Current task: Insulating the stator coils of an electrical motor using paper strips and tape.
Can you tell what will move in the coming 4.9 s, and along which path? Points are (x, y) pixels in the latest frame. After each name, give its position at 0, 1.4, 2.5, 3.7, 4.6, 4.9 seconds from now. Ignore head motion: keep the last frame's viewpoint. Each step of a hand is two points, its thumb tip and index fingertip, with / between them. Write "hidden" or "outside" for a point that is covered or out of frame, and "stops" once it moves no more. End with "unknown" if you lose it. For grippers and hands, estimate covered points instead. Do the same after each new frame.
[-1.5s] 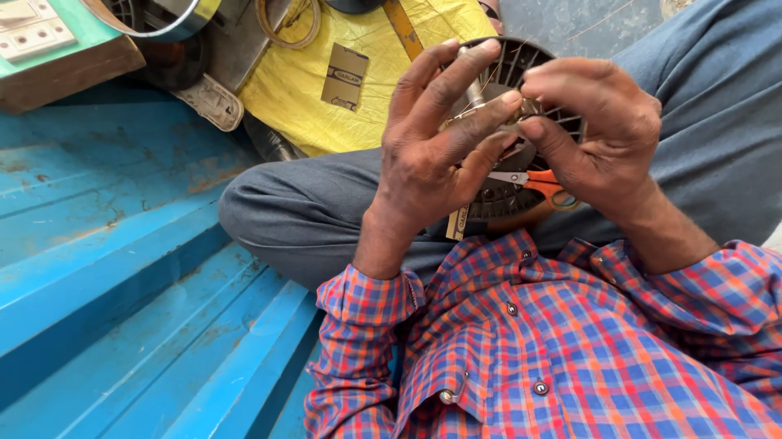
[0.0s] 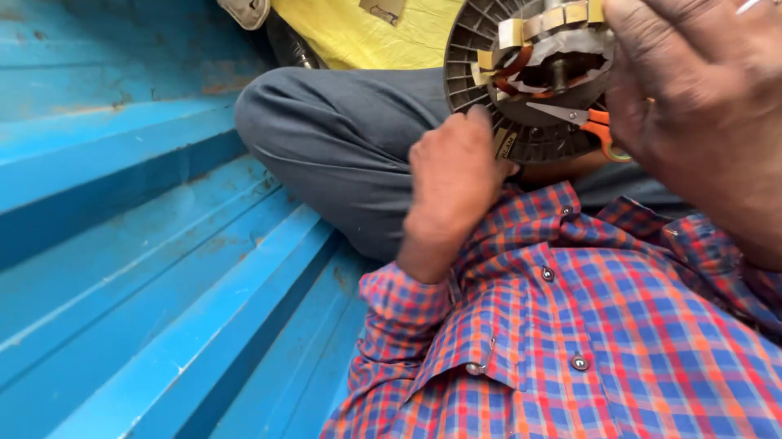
motor stator with metal shaft: (556, 43) outside (530, 8) outside outside (573, 10)
tan printed paper strip: (505, 144) (513, 1) outside hidden hidden hidden
left hand: (508, 149)/(479, 134) (533, 51)/(521, 15) (529, 31)/outside outside (573, 7)/outside outside
right hand: (643, 31)/outside (545, 29)/outside (541, 21)/outside (588, 10)/outside (582, 26)/outside (576, 34)/outside

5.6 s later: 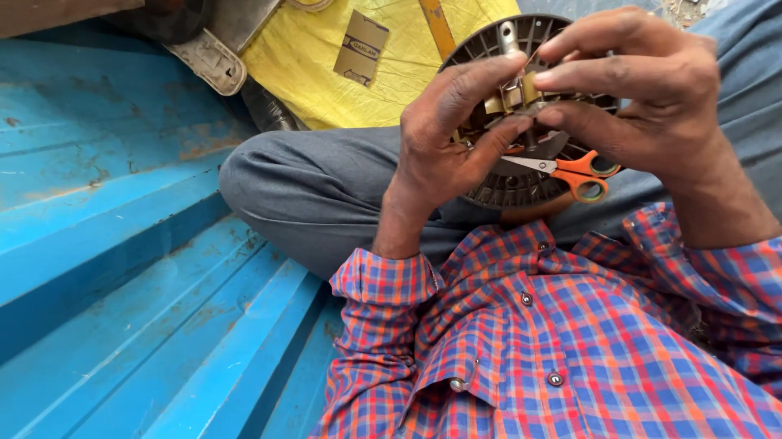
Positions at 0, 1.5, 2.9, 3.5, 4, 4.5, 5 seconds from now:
motor stator with metal shaft: (519, 100) (519, 91) (521, 78) (522, 66) (511, 75) (507, 80) (518, 65)
left hand: (527, 119)/(513, 60) (524, 108)/(518, 79) (522, 16)/(504, 16) (522, 91)/(533, 76) (499, 35)/(494, 19) outside (510, 19)/(511, 3)
right hand: (539, 118)/(543, 80) (559, 92)/(568, 70) (619, 61)/(599, 38) (610, 109)/(589, 94) (573, 74)/(579, 58) unknown

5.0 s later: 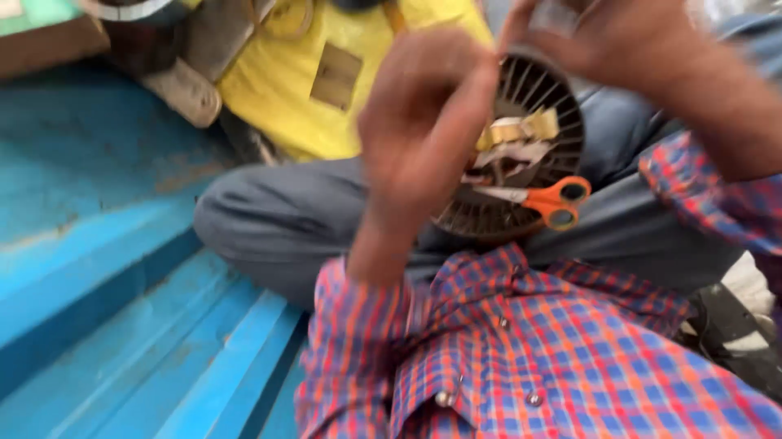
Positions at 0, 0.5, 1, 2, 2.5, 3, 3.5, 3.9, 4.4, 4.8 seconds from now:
motor stator with metal shaft: (511, 137) (502, 132) (518, 128) (509, 134) (516, 136) (491, 137) (499, 136) (501, 132) (489, 136) (486, 142)
small white tube: hidden hidden hidden (646, 104) (601, 120) (564, 132) hidden hidden hidden (572, 146)
left hand: (503, 93)/(503, 79) (515, 178)/(531, 149) (549, 137)/(579, 88) (501, 141)/(497, 128) (499, 140)/(500, 123) (474, 107)/(475, 103) (484, 63)/(476, 58) (512, 140)/(517, 120) (517, 170)/(533, 148) (487, 113)/(492, 95)
right hand: (515, 54)/(532, 34) (583, 142)/(566, 126) unknown

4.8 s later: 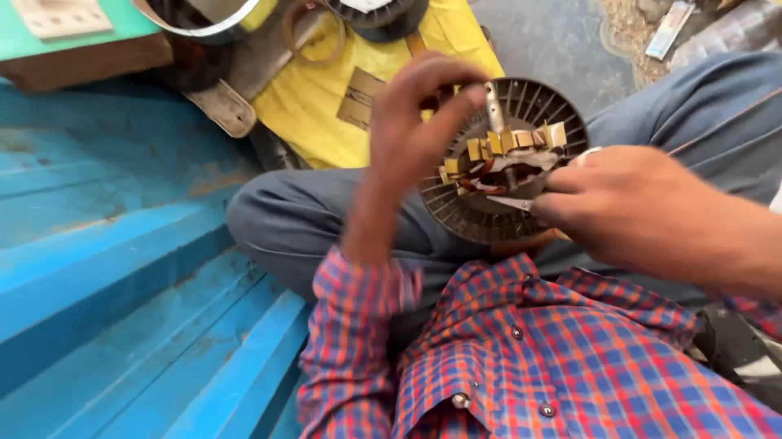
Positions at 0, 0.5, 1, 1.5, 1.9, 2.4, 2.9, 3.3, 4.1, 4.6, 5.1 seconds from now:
motor stator with metal shaft: (505, 150) (495, 143) (522, 129) (522, 129) (521, 128) (497, 138) (520, 137) (522, 137) (530, 136) (528, 125) (515, 136)
small white tube: (586, 155) (572, 73) (596, 88) (626, 105) (646, 117) (558, 101) hidden hidden hidden (721, 48) (583, 157)
left hand: (505, 123)/(510, 107) (502, 89)/(497, 81) (532, 76)/(520, 68) (545, 61)/(533, 53) (529, 150)/(531, 129) (494, 103)/(489, 91) (532, 72)/(516, 60) (534, 180)/(536, 167) (534, 165)/(538, 156) (522, 153)/(531, 141) (490, 96)/(497, 77)
right hand: (577, 195)/(571, 187) (544, 151)/(545, 146) (569, 67)/(574, 61) (527, 71)/(538, 66) (591, 189)/(577, 178) (552, 161)/(549, 154) unknown

